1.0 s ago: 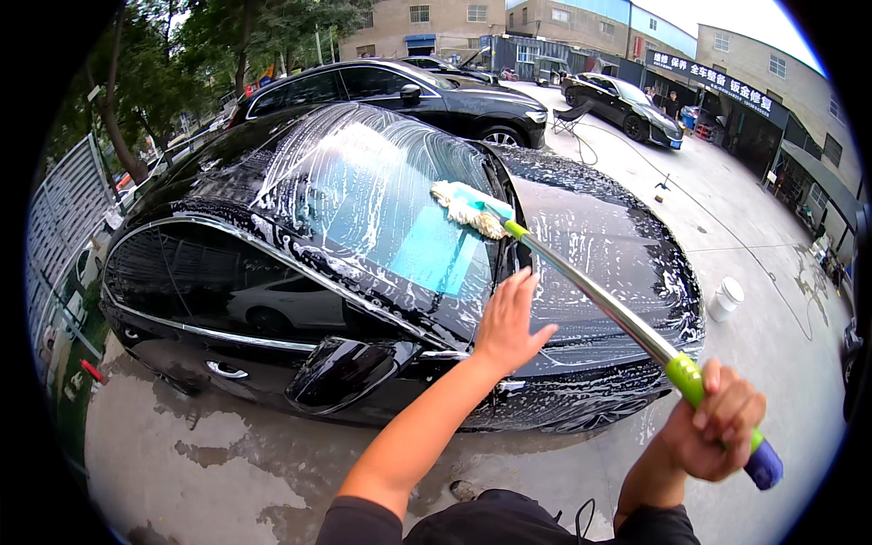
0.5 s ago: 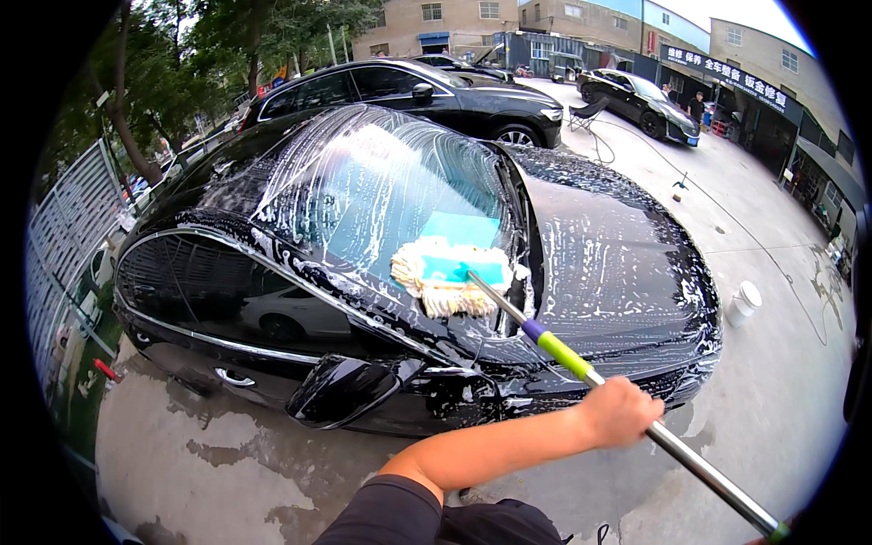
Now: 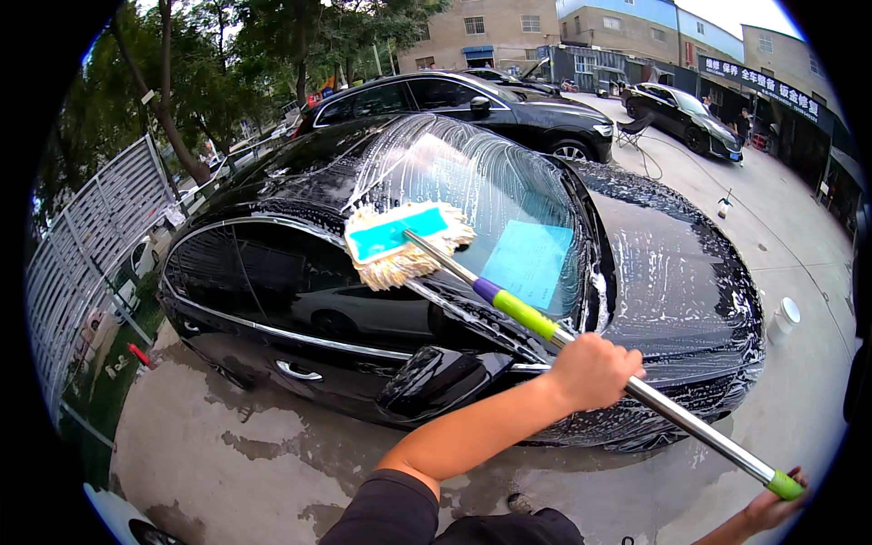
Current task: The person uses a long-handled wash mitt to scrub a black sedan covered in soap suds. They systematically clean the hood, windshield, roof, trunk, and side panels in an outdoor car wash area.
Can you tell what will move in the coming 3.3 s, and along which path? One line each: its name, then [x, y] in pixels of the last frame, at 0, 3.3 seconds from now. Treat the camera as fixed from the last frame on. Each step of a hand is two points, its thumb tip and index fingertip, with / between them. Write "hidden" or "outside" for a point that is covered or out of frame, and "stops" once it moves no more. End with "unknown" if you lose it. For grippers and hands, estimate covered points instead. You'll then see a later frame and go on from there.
left hand: [638, 370]/[618, 371] [269, 406]/[257, 383]

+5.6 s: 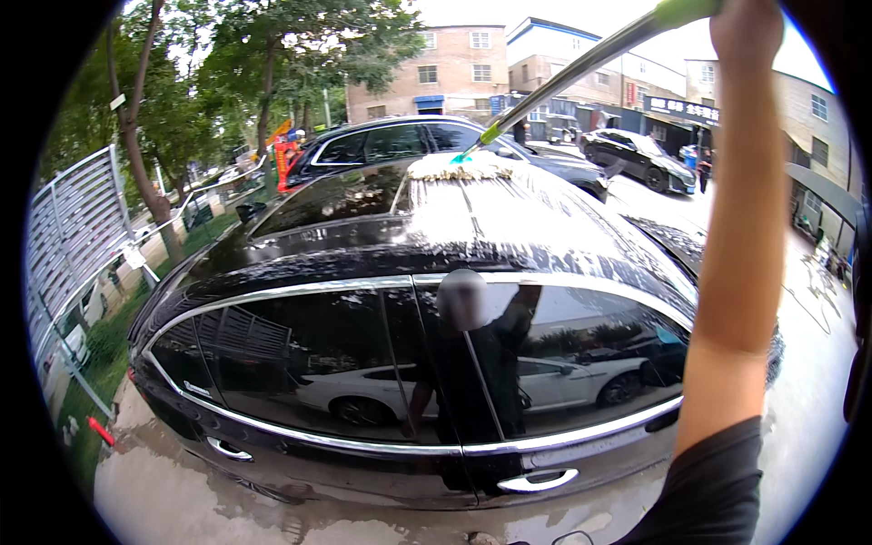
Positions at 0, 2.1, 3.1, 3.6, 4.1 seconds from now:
long-handled wash mop with green grips: [493, 132] hidden [261, 153] [220, 174] [187, 195]

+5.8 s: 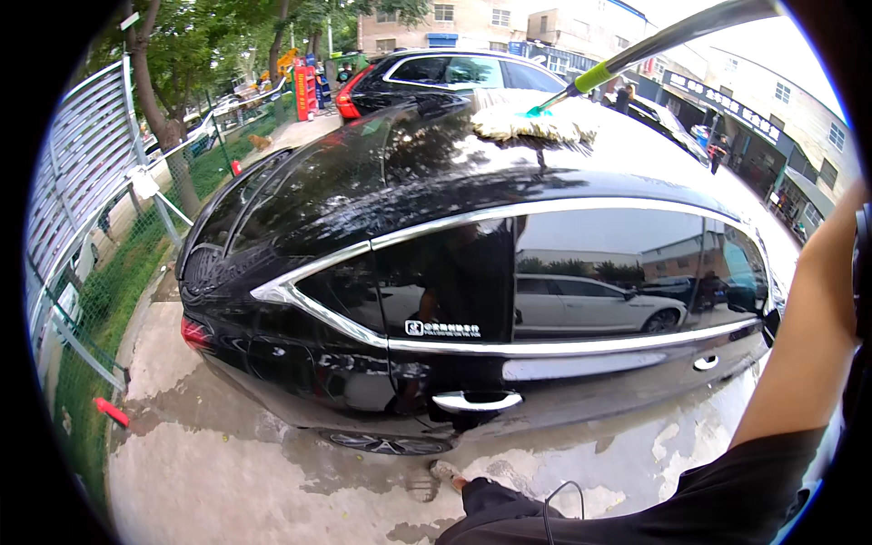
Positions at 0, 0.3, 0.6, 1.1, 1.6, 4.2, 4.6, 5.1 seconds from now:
long-handled wash mop with green grips: hidden [517, 51] [483, 31] [448, 58] [323, 72] [659, 223] [631, 312] [657, 363]
left hand: outside [369, 536]/[374, 539] [358, 531]/[366, 535] [350, 524]/[349, 527] [290, 506]/[290, 507] [720, 395]/[689, 378] [676, 476]/[652, 457] [672, 439]/[650, 437]

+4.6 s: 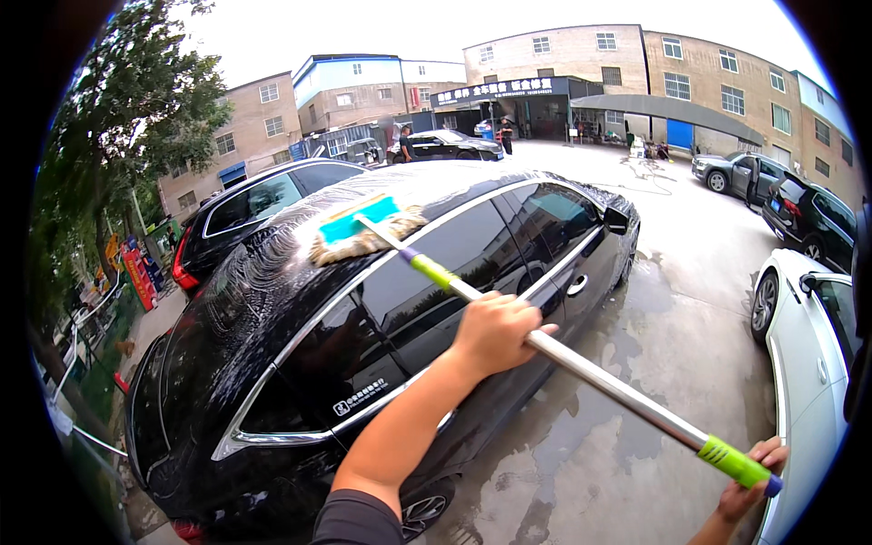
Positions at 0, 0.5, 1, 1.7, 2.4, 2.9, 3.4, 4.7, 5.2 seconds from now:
long-handled wash mop with green grips: [436, 272] [489, 292] [572, 224] [557, 241] [472, 297] [435, 315] [234, 461] [153, 497] hidden
left hand: [555, 328]/[526, 331] [553, 325]/[533, 333] [625, 252]/[611, 253] [614, 252]/[606, 253] [420, 345]/[415, 347] [510, 295]/[498, 290] [288, 444]/[284, 439] [183, 520]/[180, 517] [143, 481]/[123, 457]
right hand: [763, 487]/[765, 465] [753, 449]/[747, 447] [746, 383]/[748, 383] [740, 325]/[743, 323] [663, 300]/[656, 285] unknown

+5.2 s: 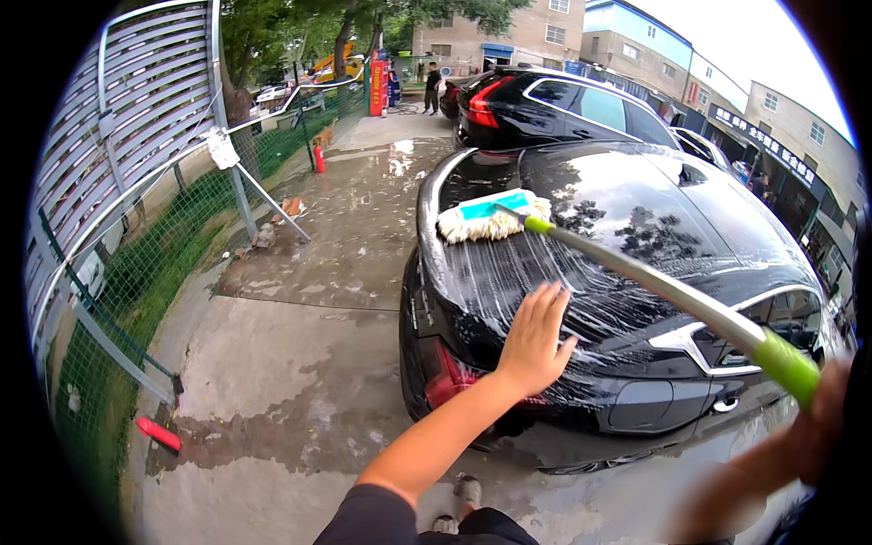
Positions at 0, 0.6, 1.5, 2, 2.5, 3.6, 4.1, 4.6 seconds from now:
long-handled wash mop with green grips: [541, 226] [498, 156] [538, 257] [569, 365] [582, 173] [596, 185] [703, 334] [728, 202]
left hand: [571, 340]/[566, 292] [309, 539]/[291, 532] [437, 373]/[446, 341] [589, 518]/[622, 510] [577, 336]/[582, 285] [478, 376]/[473, 334] [747, 431]/[772, 387] [717, 343]/[726, 288]
right hand: [824, 436]/[820, 426] [499, 163]/[507, 176] unknown

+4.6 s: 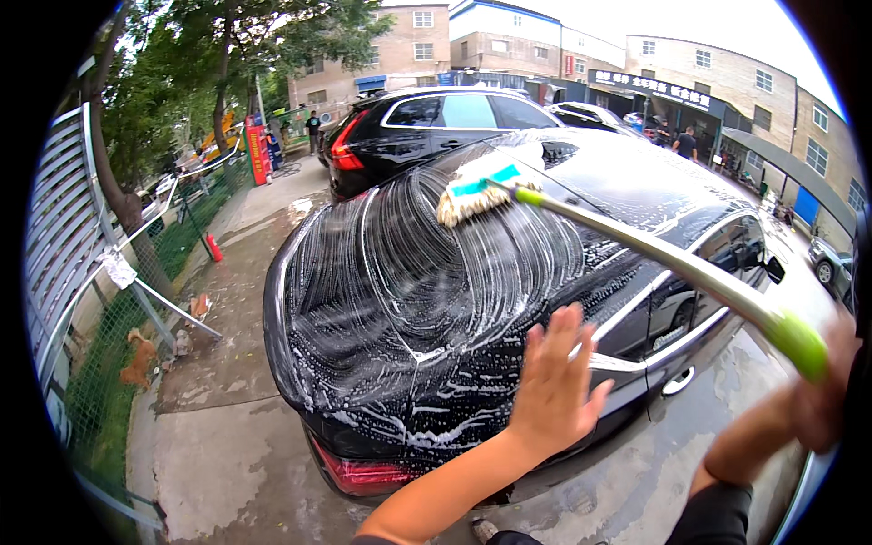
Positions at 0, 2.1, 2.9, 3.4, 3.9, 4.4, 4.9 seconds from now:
long-handled wash mop with green grips: [533, 198] [632, 213] [505, 181] [483, 353] outside outside outside
left hand: [604, 385]/[586, 321] [677, 404]/[684, 354] outside [520, 528]/[510, 505] outside outside outside

